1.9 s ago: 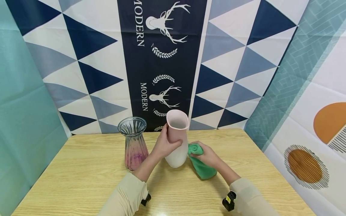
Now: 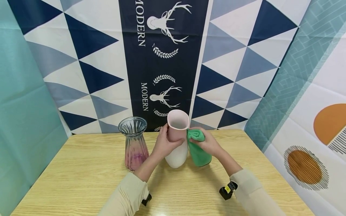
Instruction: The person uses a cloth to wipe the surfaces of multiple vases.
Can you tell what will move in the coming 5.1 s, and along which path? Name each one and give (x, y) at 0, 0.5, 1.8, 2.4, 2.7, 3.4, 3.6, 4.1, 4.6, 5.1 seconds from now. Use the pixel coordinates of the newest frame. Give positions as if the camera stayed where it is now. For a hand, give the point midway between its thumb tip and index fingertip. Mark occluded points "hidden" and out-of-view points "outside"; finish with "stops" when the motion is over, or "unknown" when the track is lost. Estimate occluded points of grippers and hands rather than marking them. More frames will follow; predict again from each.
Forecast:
green cloth: (198, 148) (200, 154) (203, 161) (199, 139) (197, 137) (197, 142) (198, 144) (198, 151) (199, 157) (200, 161)
right hand: (196, 135) (196, 141) (197, 148) (197, 126) (196, 123) (195, 127) (195, 130) (196, 138) (196, 143) (196, 148)

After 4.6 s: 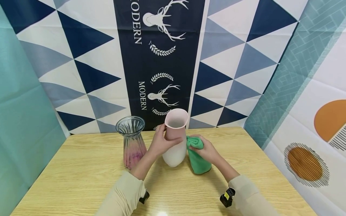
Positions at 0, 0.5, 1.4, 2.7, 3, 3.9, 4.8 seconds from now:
green cloth: (198, 155) (199, 160) (201, 158) (195, 140) (196, 143) (197, 151) (199, 157)
right hand: (195, 142) (195, 147) (197, 144) (194, 125) (194, 128) (194, 137) (195, 145)

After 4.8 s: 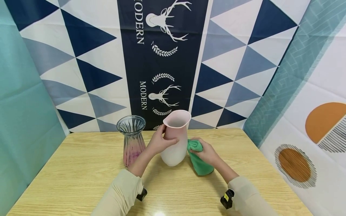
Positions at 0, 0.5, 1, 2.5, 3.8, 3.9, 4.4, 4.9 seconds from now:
green cloth: (200, 158) (202, 161) (201, 149) (199, 147) (203, 160) (203, 160) (202, 151) (200, 140)
right hand: (196, 145) (197, 149) (199, 135) (197, 133) (197, 148) (197, 148) (200, 138) (200, 126)

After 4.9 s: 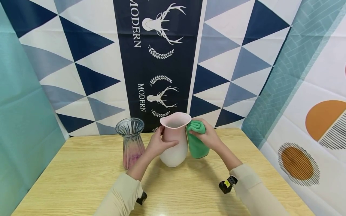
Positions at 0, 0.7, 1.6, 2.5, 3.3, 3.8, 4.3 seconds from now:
green cloth: (197, 140) (196, 141) (198, 151) (201, 159) (202, 163) (204, 163) (209, 147)
right hand: (197, 126) (194, 128) (195, 138) (195, 147) (196, 150) (201, 152) (203, 147)

